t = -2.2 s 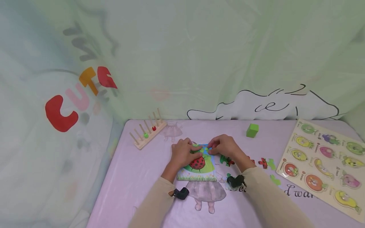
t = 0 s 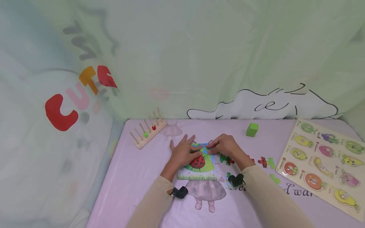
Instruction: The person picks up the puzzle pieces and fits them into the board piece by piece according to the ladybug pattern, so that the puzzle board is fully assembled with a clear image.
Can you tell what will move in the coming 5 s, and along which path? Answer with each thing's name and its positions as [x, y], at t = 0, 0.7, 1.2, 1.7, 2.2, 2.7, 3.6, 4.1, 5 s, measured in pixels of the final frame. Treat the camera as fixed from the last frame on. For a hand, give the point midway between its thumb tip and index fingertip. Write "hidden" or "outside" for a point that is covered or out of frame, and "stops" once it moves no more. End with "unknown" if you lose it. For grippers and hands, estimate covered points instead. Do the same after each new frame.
green ladybug head puzzle piece: [226, 160] [226, 160] [226, 160] [226, 160] [226, 159] [226, 158] [202, 156] [190, 157] [187, 157]
left hand: [210, 149] [196, 156] [193, 160] [193, 160] unknown
right hand: [215, 149] [215, 149] [216, 149] [229, 151] [233, 157] [234, 156] [213, 155] [202, 156] [199, 156]

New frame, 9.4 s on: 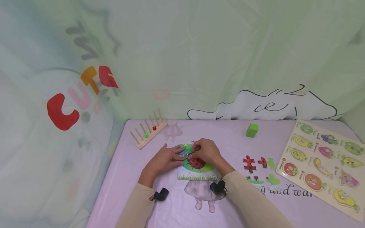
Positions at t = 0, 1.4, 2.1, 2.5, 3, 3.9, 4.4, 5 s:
right hand: [200, 154] [200, 155] [212, 152] [231, 151] [251, 158] [255, 163] [255, 162] [251, 156]

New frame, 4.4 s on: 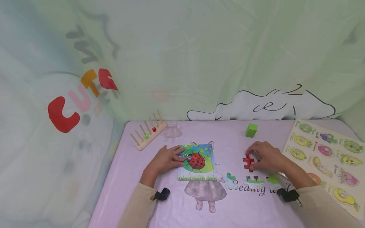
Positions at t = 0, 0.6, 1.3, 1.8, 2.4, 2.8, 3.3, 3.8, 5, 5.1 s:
red spotted puzzle piece: [249, 163] [245, 160] [216, 157] [204, 157] [196, 159] stops
right hand: [255, 162] [250, 156] [223, 152] [213, 152] [209, 157] stops

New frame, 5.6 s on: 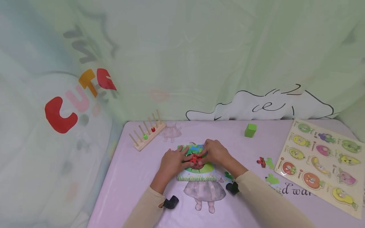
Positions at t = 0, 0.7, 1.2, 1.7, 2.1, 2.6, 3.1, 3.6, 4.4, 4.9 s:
red and light green puzzle piece: [265, 163] [265, 163] [265, 163] [265, 163] [265, 162] [265, 162] [259, 159] [238, 159] [211, 158] [206, 160]
right hand: [208, 159] [208, 159] [225, 155] [258, 157] [268, 162] [269, 163] [264, 158] [244, 156] [222, 154] [217, 157]

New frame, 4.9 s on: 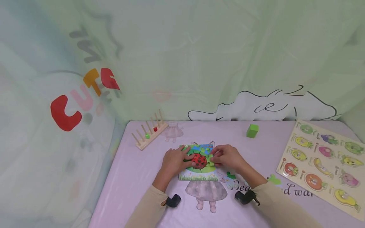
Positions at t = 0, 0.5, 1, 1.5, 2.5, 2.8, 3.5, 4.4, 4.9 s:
left hand: [203, 159] [203, 159] [203, 158] [208, 160] [213, 158] [213, 159] [213, 158] [202, 159] [195, 167]

